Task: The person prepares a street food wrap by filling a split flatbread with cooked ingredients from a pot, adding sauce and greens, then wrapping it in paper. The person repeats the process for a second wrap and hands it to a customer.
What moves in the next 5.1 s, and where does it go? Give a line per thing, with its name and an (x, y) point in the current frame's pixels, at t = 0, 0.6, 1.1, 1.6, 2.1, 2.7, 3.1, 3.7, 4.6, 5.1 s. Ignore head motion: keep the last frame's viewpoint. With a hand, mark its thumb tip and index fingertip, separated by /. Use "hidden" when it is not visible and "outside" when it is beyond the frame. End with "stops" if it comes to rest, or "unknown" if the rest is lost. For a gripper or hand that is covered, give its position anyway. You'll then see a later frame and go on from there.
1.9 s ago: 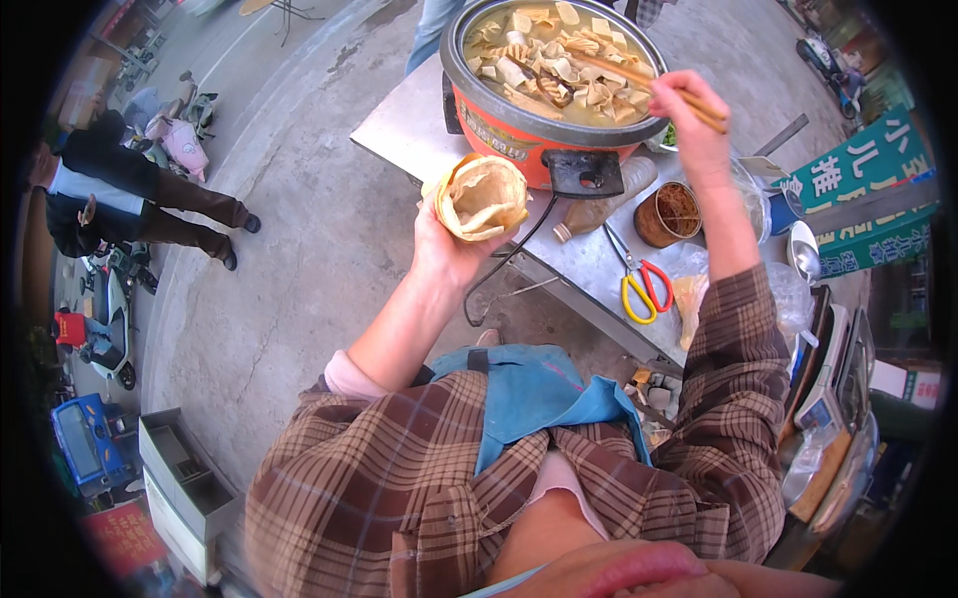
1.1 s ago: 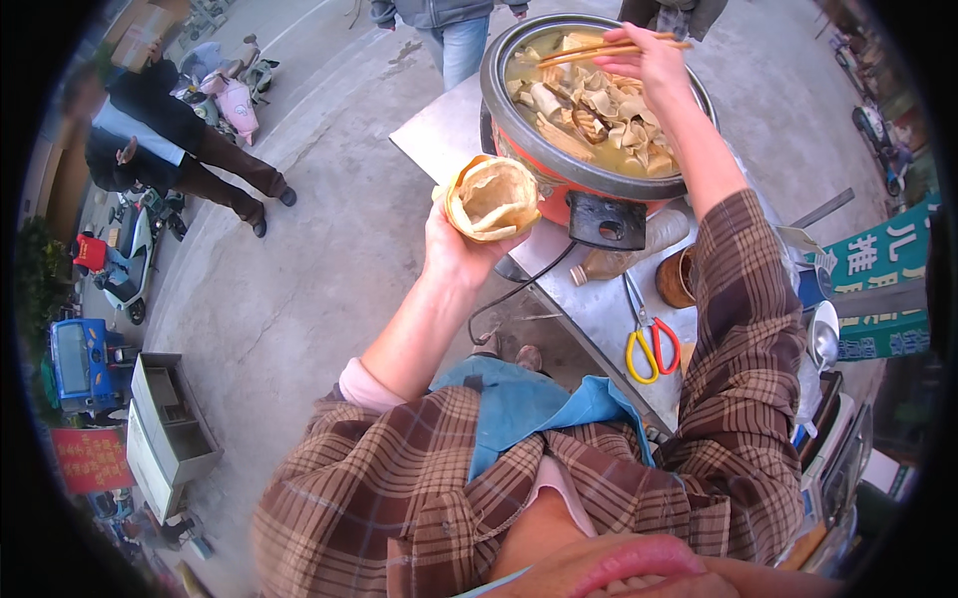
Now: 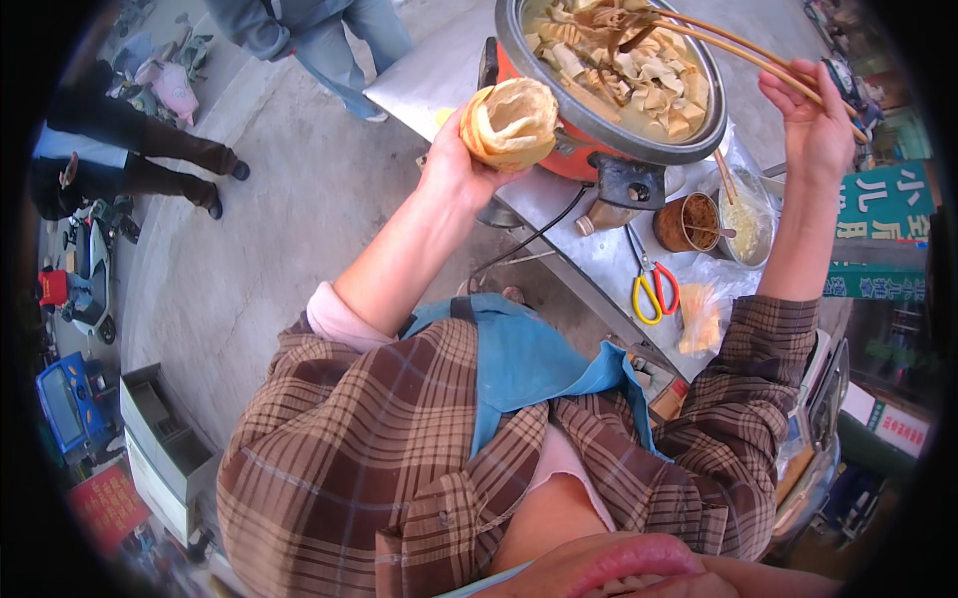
split flatbread in yellow paper: (509, 123) (514, 134) (509, 140) (509, 132) (507, 139) (509, 138) (518, 147) (539, 153) (699, 240) (704, 243)
pair of long wooden chopsticks: (760, 57) (673, 112) (704, 95) (651, 125) (697, 144) (665, 158) (647, 162) (686, 110) (628, 109) (628, 109)
long metal sauce spoon: (713, 230) (713, 230) (713, 230) (713, 230) (713, 230) (713, 230) hidden hidden (750, 221) (737, 231)
bunch of kelp and tofu skin strips: (614, 30) (516, 112) (519, 118) (511, 123) (518, 134) (512, 131) (523, 138) (537, 151) (700, 237) (705, 241)
left hand: (467, 103)/(502, 95) (472, 108)/(511, 105) (468, 117)/(508, 112) (470, 112)/(506, 107) (464, 116)/(505, 109) (465, 112)/(507, 104) (480, 114)/(515, 108) (510, 122)/(543, 120) (698, 211)/(707, 224) (702, 215)/(711, 226)
right hand: (819, 72)/(789, 59) (726, 84)/(681, 100) (771, 65)/(723, 65) (727, 94)/(691, 101) (775, 129)/(736, 125) (742, 163)/(707, 163) (677, 137)/(655, 154) (708, 117)/(709, 109) (758, 221)/(754, 219) (753, 232)/(748, 230)

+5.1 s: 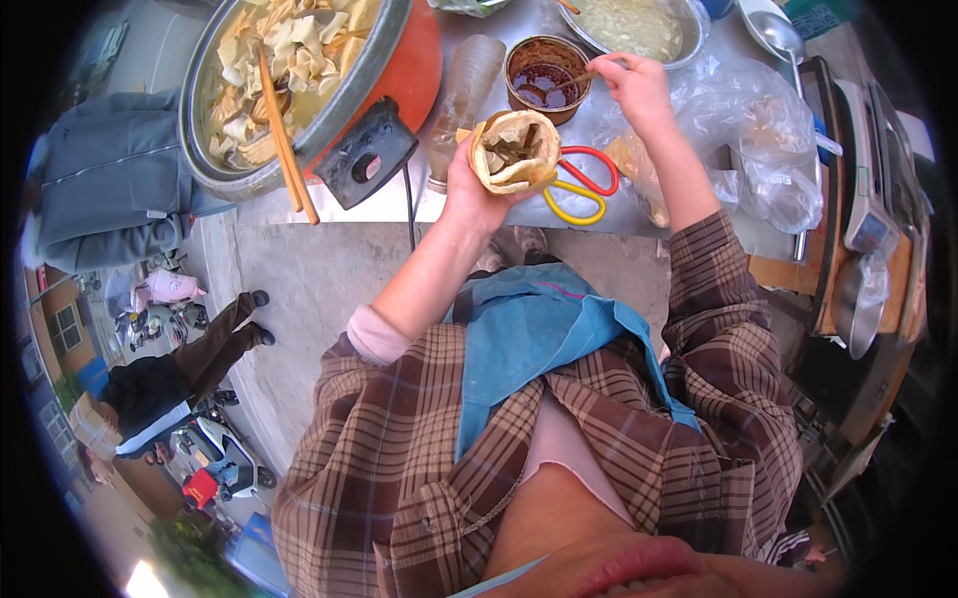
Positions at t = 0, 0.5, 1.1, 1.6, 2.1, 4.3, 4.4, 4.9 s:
split flatbread in yellow paper: (515, 152) (504, 153) (496, 146) (494, 152) (339, 306) (228, 292) (231, 298) (223, 295)
pair of long wooden chopsticks: (284, 138) (284, 138) (284, 138) (284, 138) (284, 138) (172, 88) (270, 175) (289, 178)
long metal sauce spoon: (576, 79) (592, 72) (542, 148) (610, 93) hidden (539, 82) stops
bunch of kelp and tofu skin strips: (513, 149) (500, 149) (494, 139) (492, 146) (337, 304) (227, 291) hidden hidden
soft tan tofu sheet: hidden hidden hidden hidden hidden (150, 273) (179, 320) (161, 346)
left hand: (472, 131)/(514, 120) (456, 139)/(499, 117) (435, 133)/(485, 106) (439, 138)/(487, 113) (302, 292)/(331, 271) (204, 303)/(219, 269) (203, 303)/(218, 269) (196, 302)/(211, 270)
right hand: (596, 62)/(590, 65) (663, 85)/(646, 74) (558, 170)/(552, 162) (643, 134)/(634, 124) (289, 227)/(226, 184) (45, 348)/(63, 347) (113, 337)/(135, 339) (112, 323)/(136, 320)

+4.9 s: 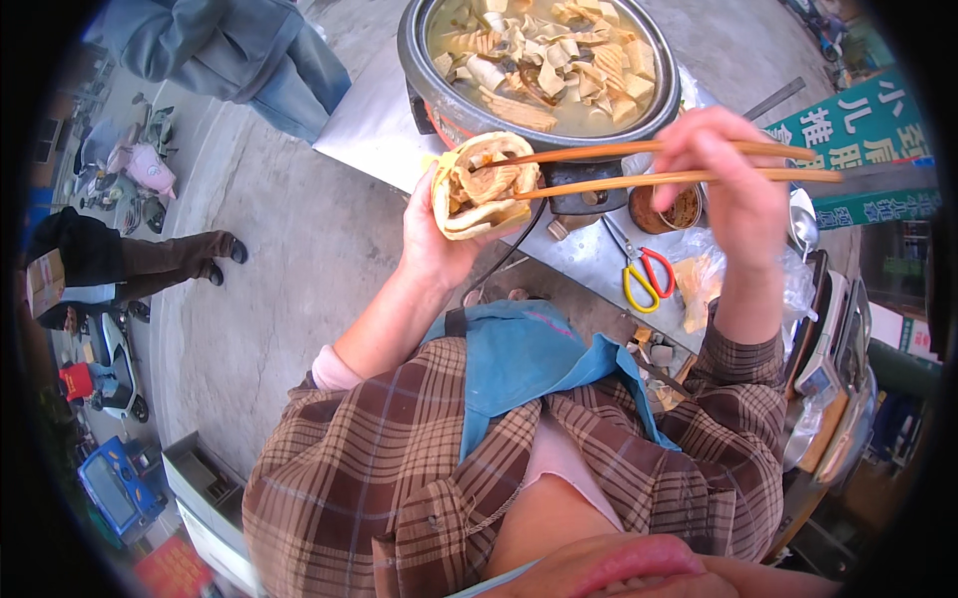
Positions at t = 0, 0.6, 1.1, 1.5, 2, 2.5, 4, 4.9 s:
split flatbread in yellow paper: (485, 185) (489, 184) (481, 179) (470, 179) (477, 218) (466, 198) (450, 195) (454, 202)
pair of long wooden chopsticks: (666, 163) (750, 81) (747, 67) (735, 86) (624, 182) (676, 161) (704, 116) (618, 187)
soft tan tofu sheet: (491, 170) (492, 173) (484, 170) (469, 168) hidden hidden hidden hidden
ridged fried tofu piece: (608, 66) (608, 66) (614, 31) (535, 71) (454, 232) (439, 204) (453, 192) (451, 209)
spongy fried tofu piece: hidden hidden hidden hidden hidden hidden (493, 122) (434, 198)
left hand: (429, 165)/(482, 151) (434, 162)/(489, 146) (428, 162)/(481, 145) (412, 167)/(463, 150) (424, 174)/(474, 159) (414, 170)/(464, 152) (398, 177)/(447, 161) (399, 183)/(449, 165)
right hand: (717, 135)/(679, 148) (794, 70)/(763, 63) (789, 56)/(759, 55) (803, 106)/(762, 99) (605, 148)/(585, 186) (739, 122)/(690, 142) (791, 157)/(739, 151) (652, 197)/(617, 203)

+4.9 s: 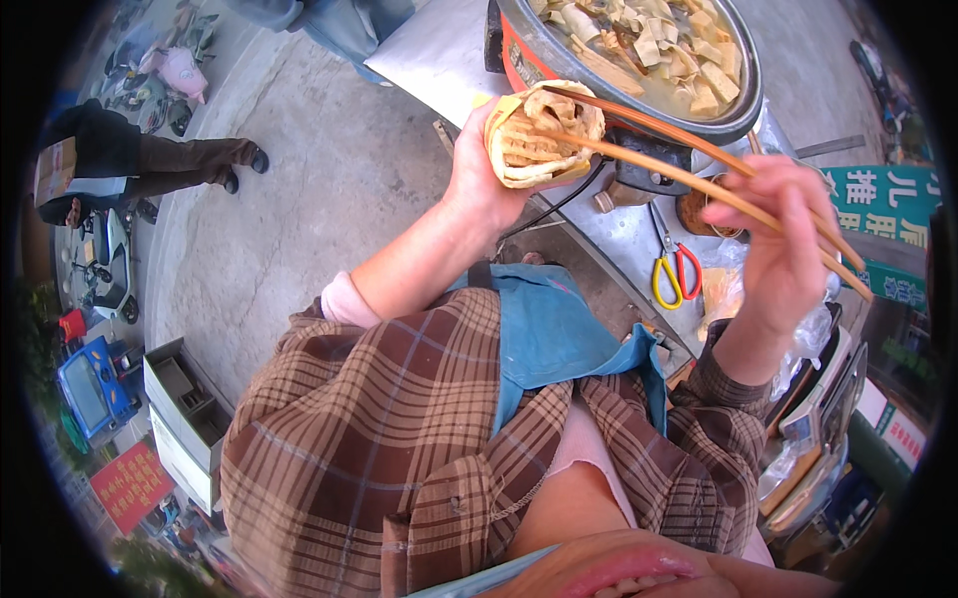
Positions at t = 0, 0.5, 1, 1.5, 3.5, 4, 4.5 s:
split flatbread in yellow paper: (543, 135) (573, 115) (572, 122) (572, 128) (563, 152) (548, 137) (545, 139)
pair of long wooden chopsticks: (711, 170) (739, 158) (839, 138) (869, 129) hidden hidden (763, 186)
ridged fried tofu piece: (528, 144) (555, 123) (553, 135) (551, 138) (545, 160) (530, 148) (521, 148)
spongy fried tofu piece: (554, 117) (640, 87) (583, 105) (583, 113) (572, 135) (549, 115) (540, 113)
long pale tofu skin strip: hidden hidden hidden outside hidden (640, 56) (584, 139)
left hand: (487, 97)/(544, 94) (528, 78)/(575, 76) (528, 83)/(582, 84) (522, 86)/(577, 86) (512, 117)/(567, 112) (496, 107)/(548, 96) (487, 108)/(554, 98)
right hand: (795, 193)/(759, 187) (852, 181)/(822, 170) (893, 164)/(866, 141) unknown

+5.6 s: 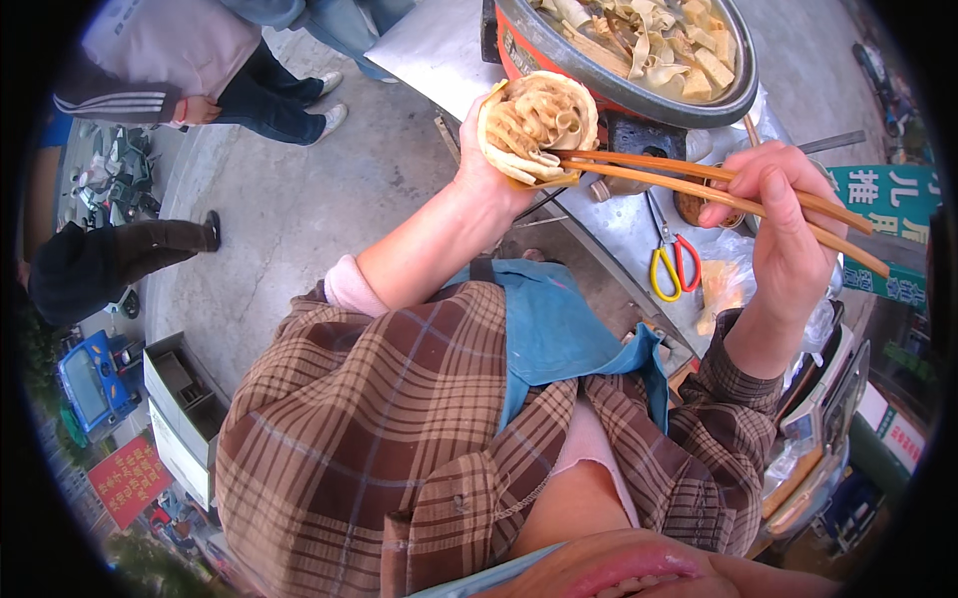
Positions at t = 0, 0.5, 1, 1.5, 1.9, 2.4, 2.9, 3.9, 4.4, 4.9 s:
split flatbread in yellow paper: (536, 129) (612, 101) (742, 212) (758, 207) (770, 206) (760, 204) (761, 206) (771, 205) (775, 201) (775, 196)
pair of long wooden chopsticks: (726, 184) (723, 105) (716, 55) stops
long metal sauce spoon: hidden hidden hidden (793, 190) (800, 200) (802, 206) (836, 233) (806, 183) (798, 178) (798, 178)
bunch of cilantro: hidden hidden hidden hidden hidden hidden hidden hidden (785, 94) (832, 172)
ridged fried tofu piece: (512, 127) (655, 163) (742, 200) (752, 200) (765, 200) (752, 200) hidden hidden hidden hidden
long pale tofu skin strip: (539, 157) (686, 203) (743, 228) (765, 216) (776, 214) (766, 212) hidden hidden hidden hidden
left hand: (496, 87)/(544, 80) (593, 54)/(635, 69) (746, 184)/(753, 203) (754, 176)/(771, 185) (768, 178)/(780, 184) (752, 177)/(763, 180) (753, 177)/(765, 181) (765, 172)/(773, 183) (767, 165)/(776, 178) (765, 168)/(776, 171)
right hand: (775, 175)/(746, 182) (827, 51)/(828, 45) (832, 211)/(837, 206) (812, 191)/(811, 188) (818, 211)/(816, 206) (833, 225)/(828, 221) (865, 266)/(867, 260) (833, 176)/(832, 169) (789, 98)/(788, 96) (834, 188)/(830, 183)

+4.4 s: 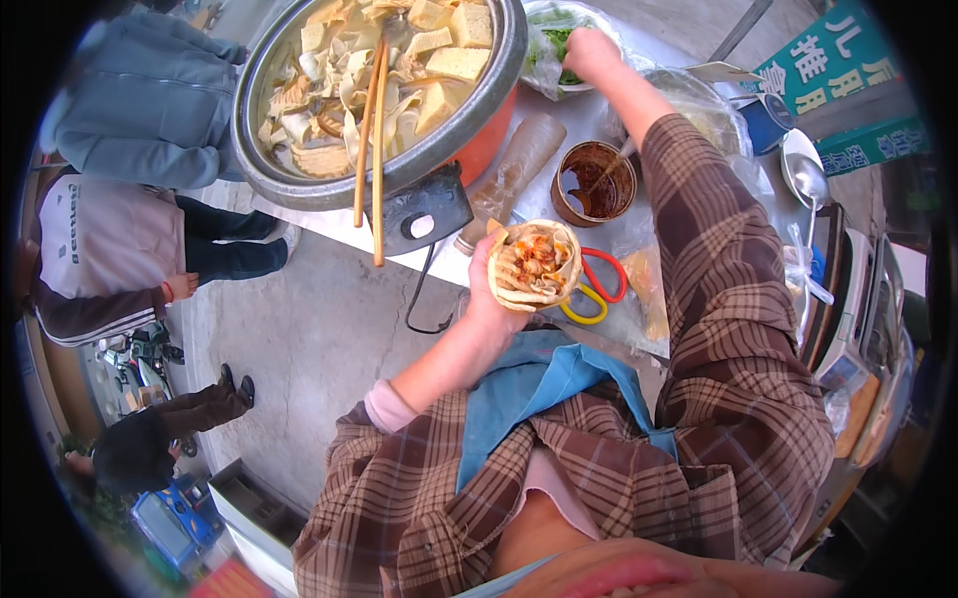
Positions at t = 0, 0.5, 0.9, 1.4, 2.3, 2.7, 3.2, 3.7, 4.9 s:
split flatbread in yellow paper: (534, 265) (536, 255) (509, 271) (519, 273) (539, 275) (552, 284) (468, 318) (491, 286) (460, 309)
plastic seasoning bottle: (513, 169) (513, 169) (513, 169) (513, 169) (513, 169) (513, 169) (543, 176) (627, 210) (563, 219)
bunch of cilantro: (563, 54) (585, 180) (508, 308) (514, 303) (537, 320) (552, 287) (468, 322) (493, 287) (460, 315)
left hand: (492, 232)/(535, 225) (485, 241)/(527, 218) (463, 257)/(506, 231) (474, 257)/(511, 239) (492, 262)/(532, 241) (511, 265)/(553, 248) (433, 302)/(465, 285) (450, 271)/(483, 254) (431, 289)/(464, 277)
right hand: (570, 56)/(573, 51) (604, 203)/(596, 197) (536, 304)/(516, 282) (531, 306)/(522, 300) (573, 335)/(572, 330) (592, 316)/(588, 313) (518, 187)/(581, 169) (593, 262)/(627, 219) (542, 243)/(588, 208)

